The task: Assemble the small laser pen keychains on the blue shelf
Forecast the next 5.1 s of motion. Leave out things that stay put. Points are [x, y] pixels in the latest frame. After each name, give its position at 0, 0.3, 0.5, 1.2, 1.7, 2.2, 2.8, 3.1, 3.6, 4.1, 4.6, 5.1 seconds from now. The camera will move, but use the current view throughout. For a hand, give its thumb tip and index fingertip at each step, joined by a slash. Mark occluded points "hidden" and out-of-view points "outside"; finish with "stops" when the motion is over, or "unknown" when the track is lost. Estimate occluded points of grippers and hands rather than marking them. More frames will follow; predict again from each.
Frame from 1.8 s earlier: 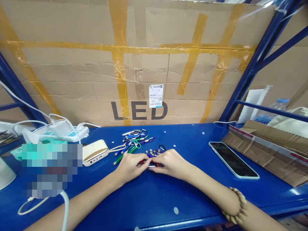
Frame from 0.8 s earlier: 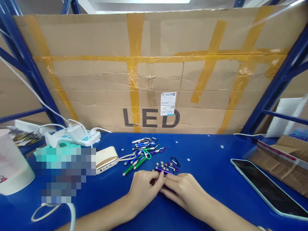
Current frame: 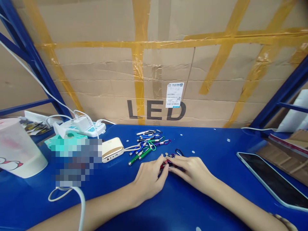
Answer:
red laser pen body: [163, 166] [165, 160] [167, 160] [168, 163] hidden hidden [167, 165] [166, 163] [163, 161] [165, 164] [168, 167] [163, 159]
red carabiner with end cap: hidden hidden hidden hidden hidden hidden hidden hidden [173, 154] [175, 153] [180, 145] [179, 153]
left hand: [168, 165]/[167, 169] [167, 161]/[170, 164] [167, 162]/[170, 165] [169, 163]/[170, 167] [168, 162]/[167, 169] [167, 163]/[169, 170] [165, 162]/[165, 171] [165, 162]/[163, 171] [167, 161]/[169, 158] [169, 165]/[170, 163] [172, 168]/[172, 167] [166, 160]/[168, 156]
right hand: [169, 167]/[165, 163] [171, 166]/[165, 157] [172, 167]/[165, 161] [171, 170]/[167, 165] [170, 171]/[161, 162] [171, 171]/[163, 161] [172, 171]/[167, 168] [172, 170]/[165, 168] [178, 158]/[171, 154] [177, 155]/[172, 157] [183, 148]/[177, 148] [179, 149]/[176, 146]

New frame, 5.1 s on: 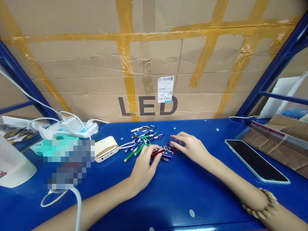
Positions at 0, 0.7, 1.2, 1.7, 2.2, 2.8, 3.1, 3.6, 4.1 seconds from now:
red laser pen body: [157, 153] [157, 153] [156, 151] [157, 155] [160, 153] [162, 156] [163, 156] [162, 164] [159, 161]
left hand: [160, 153]/[161, 149] [159, 152]/[160, 154] [161, 150]/[161, 152] [162, 155]/[162, 154] [160, 153]/[164, 151] [162, 155]/[167, 157] [164, 159]/[167, 156] [166, 165]/[171, 164] [165, 161]/[168, 161]
right hand: [172, 142]/[169, 139] [165, 146]/[164, 151] [166, 144]/[165, 150] [165, 148]/[170, 155] [167, 149]/[171, 159] [168, 152]/[175, 161] [168, 153]/[174, 160] [168, 158]/[176, 166] [167, 155]/[174, 163]

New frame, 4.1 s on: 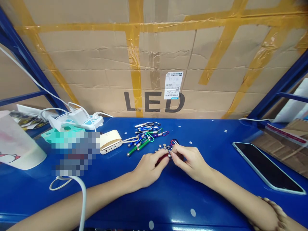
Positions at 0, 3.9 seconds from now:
left hand: [168, 158]/[171, 159] [161, 155]/[166, 155]
right hand: [171, 153]/[178, 161] outside/[260, 125]

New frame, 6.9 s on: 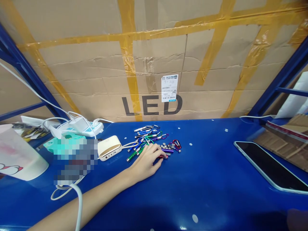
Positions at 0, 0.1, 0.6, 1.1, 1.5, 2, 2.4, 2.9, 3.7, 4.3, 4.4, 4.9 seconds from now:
green laser pen keychain: [141, 151] [141, 151] [141, 151] [141, 151] [141, 151] [141, 151] [141, 151] [141, 151] [141, 151] [141, 151] [141, 151] [147, 143]
left hand: [161, 159]/[166, 159] [161, 159]/[166, 158] [161, 159]/[167, 159] [160, 158]/[166, 159] [161, 159]/[166, 159] [161, 159]/[166, 159] [160, 159]/[166, 159] [160, 159]/[166, 160] [160, 154]/[164, 148] [160, 156]/[165, 158] [164, 161]/[168, 163] [148, 145]/[147, 146]

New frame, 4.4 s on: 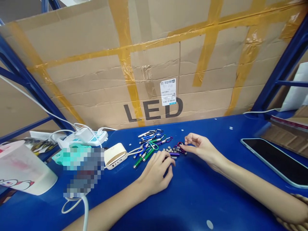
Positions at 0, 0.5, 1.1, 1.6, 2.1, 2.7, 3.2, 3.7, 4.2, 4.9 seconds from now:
green laser pen keychain: [149, 155] [152, 149] [162, 154] [164, 155] [164, 157] [162, 160] [168, 162] [167, 158] [166, 155] [165, 156]
left hand: [170, 165]/[175, 166] [153, 150]/[152, 151] [161, 156]/[164, 150] [166, 156]/[166, 150] [164, 155]/[167, 156] [167, 157]/[167, 164] [168, 159]/[167, 168] [165, 154]/[163, 168] [163, 152]/[162, 163] [165, 155]/[168, 155]
right hand: [178, 146]/[190, 144] [180, 145]/[190, 147] [172, 157]/[168, 148] [175, 153]/[170, 154] [173, 167]/[166, 153] [175, 153]/[169, 153] [172, 165]/[167, 161] [173, 163]/[168, 160] [173, 157]/[166, 151] [173, 154]/[172, 154]

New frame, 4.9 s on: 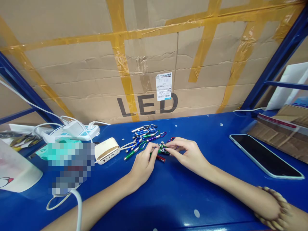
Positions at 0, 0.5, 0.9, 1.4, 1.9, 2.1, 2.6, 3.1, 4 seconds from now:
green laser pen keychain: [157, 151] [154, 157] [157, 161] [153, 155] [152, 153] [153, 156] [157, 158] [157, 156] [158, 155]
left hand: [158, 149]/[160, 150] [161, 150]/[160, 156] [166, 158]/[166, 160] [161, 152]/[159, 151] [158, 148]/[157, 149] [160, 150]/[160, 156] [161, 153]/[162, 158] [162, 154]/[161, 159] [162, 154]/[165, 152]
right hand: [166, 148]/[165, 149] [169, 151]/[169, 153] [168, 154]/[167, 158] [165, 156]/[164, 153] [167, 152]/[162, 149] [165, 155]/[161, 151] [164, 159]/[159, 160] [165, 155]/[160, 160] [169, 144]/[165, 147]

